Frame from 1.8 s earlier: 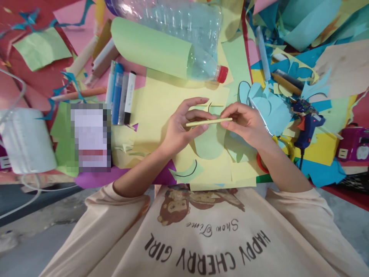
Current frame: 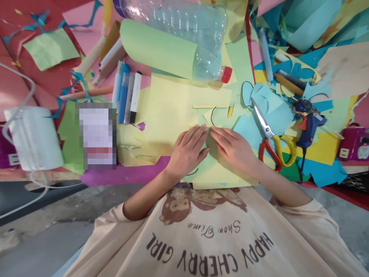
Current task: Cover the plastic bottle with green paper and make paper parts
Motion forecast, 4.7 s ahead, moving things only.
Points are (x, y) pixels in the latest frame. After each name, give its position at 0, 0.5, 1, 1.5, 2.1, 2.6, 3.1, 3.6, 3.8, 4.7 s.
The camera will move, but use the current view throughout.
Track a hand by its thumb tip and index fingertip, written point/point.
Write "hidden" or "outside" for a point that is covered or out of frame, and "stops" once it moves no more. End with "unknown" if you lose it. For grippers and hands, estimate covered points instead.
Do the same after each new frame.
thin yellow paper tube: (209, 127) (221, 100) stops
thin yellow paper tube: (210, 107) (210, 107) (210, 107) (210, 107) (210, 107) (210, 107) (210, 107) (197, 93) (170, 91) (166, 93)
yellow paper sheet: (168, 114) (168, 114) (168, 116) (164, 130) (159, 146) (212, 151) (211, 152) (211, 151) (211, 151) (205, 145)
left hand: (208, 148)/(211, 132) (155, 118)/(149, 100) (159, 120)/(153, 105) unknown
right hand: (219, 142)/(209, 134) (216, 151)/(209, 143) (218, 147)/(212, 135) (222, 137)/(217, 124) (229, 124)/(222, 114) (243, 129)/(242, 118) (220, 124)/(211, 112) (220, 129)/(213, 113) (222, 128)/(214, 113) (246, 123)/(242, 105)

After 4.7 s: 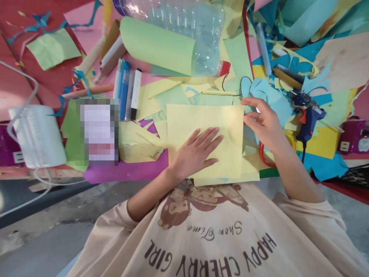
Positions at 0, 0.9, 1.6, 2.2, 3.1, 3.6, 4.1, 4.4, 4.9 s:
left hand: (217, 158)/(222, 137) (214, 152)/(220, 137) (221, 163)/(231, 150) (227, 164)/(233, 149) (210, 141)/(211, 117) stops
right hand: (245, 117)/(241, 100) (256, 137)/(250, 128) (228, 116)/(215, 103) (229, 127)/(216, 118) (225, 139)/(218, 122) (214, 137)/(211, 118) stops

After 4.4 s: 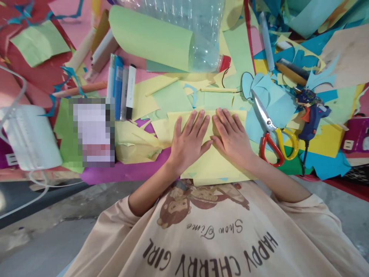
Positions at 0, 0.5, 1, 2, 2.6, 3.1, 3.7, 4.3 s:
yellow paper sheet: (209, 144) (209, 144) (210, 144) (208, 144) (209, 144) (209, 143) (197, 67) (176, 50)
red and yellow scissors: (272, 129) (272, 129) (272, 129) (272, 129) (272, 129) (274, 131) (272, 130) (283, 133)
left hand: (210, 139)/(210, 116) (211, 139)/(209, 117) (211, 139)/(210, 116) (190, 138)/(190, 116) (188, 140)/(185, 118) (196, 121)/(200, 110) (154, 85)/(157, 84) (168, 110)/(164, 96)
right hand: (213, 136)/(212, 117) (213, 136)/(212, 117) (213, 137)/(212, 118) (239, 132)/(238, 124) (235, 134)/(236, 124) (270, 142)/(270, 126) (273, 148)/(276, 126) (276, 146)/(281, 130)

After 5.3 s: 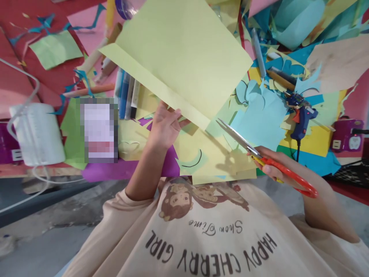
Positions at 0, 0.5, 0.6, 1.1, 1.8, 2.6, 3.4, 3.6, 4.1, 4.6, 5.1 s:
yellow paper sheet: (182, 55) (195, 61) (195, 60) (191, 60) (188, 61) (191, 67) (197, 71) (194, 73) (194, 75) (201, 85) (202, 85)
red and yellow scissors: (257, 155) (247, 154) (245, 154) (243, 153) (242, 153) (242, 154) (239, 153) stops
left hand: (181, 110)/(175, 98) (186, 114)/(182, 104) (187, 114)/(183, 104) (186, 114)/(181, 104) (185, 115)/(181, 104) (187, 114)/(183, 107) (196, 124)/(190, 106) (194, 123)/(190, 106) (196, 124)/(189, 105) (200, 130)/(197, 107) (203, 132)/(197, 107)

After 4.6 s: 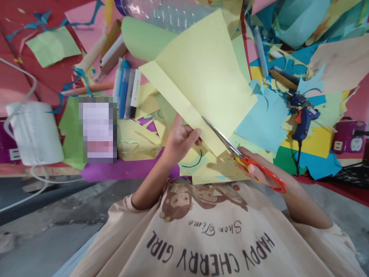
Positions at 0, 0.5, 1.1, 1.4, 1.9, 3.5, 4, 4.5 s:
yellow paper sheet: (202, 85) (203, 85) (208, 90) (213, 98) (213, 97) (218, 105) (218, 105) (224, 107)
left hand: (201, 131)/(198, 107) (204, 132)/(198, 107) (194, 124)/(193, 112) (200, 127)/(194, 108) (201, 125)/(192, 110) (199, 124)/(189, 110) (197, 125)/(188, 110) (205, 131)/(196, 116)
right hand: (247, 167)/(232, 162) (245, 167)/(230, 160) (248, 173)/(234, 164) (248, 169)/(235, 168) (242, 168)/(229, 162) (239, 169)/(229, 167) (239, 169)/(230, 169) (242, 166)/(230, 168)

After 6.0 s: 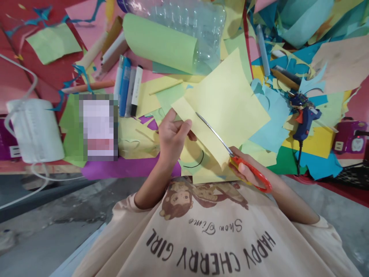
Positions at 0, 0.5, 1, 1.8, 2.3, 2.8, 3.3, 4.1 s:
yellow paper sheet: (224, 108) (226, 111) (227, 114) (227, 112) (230, 115) (230, 114) (232, 104) (232, 104)
red and yellow scissors: (232, 155) (234, 154) (233, 153) (232, 153) (231, 153) (229, 152) (242, 142) (243, 117)
folded yellow paper strip: hidden hidden hidden hidden hidden hidden (194, 135) (207, 123)

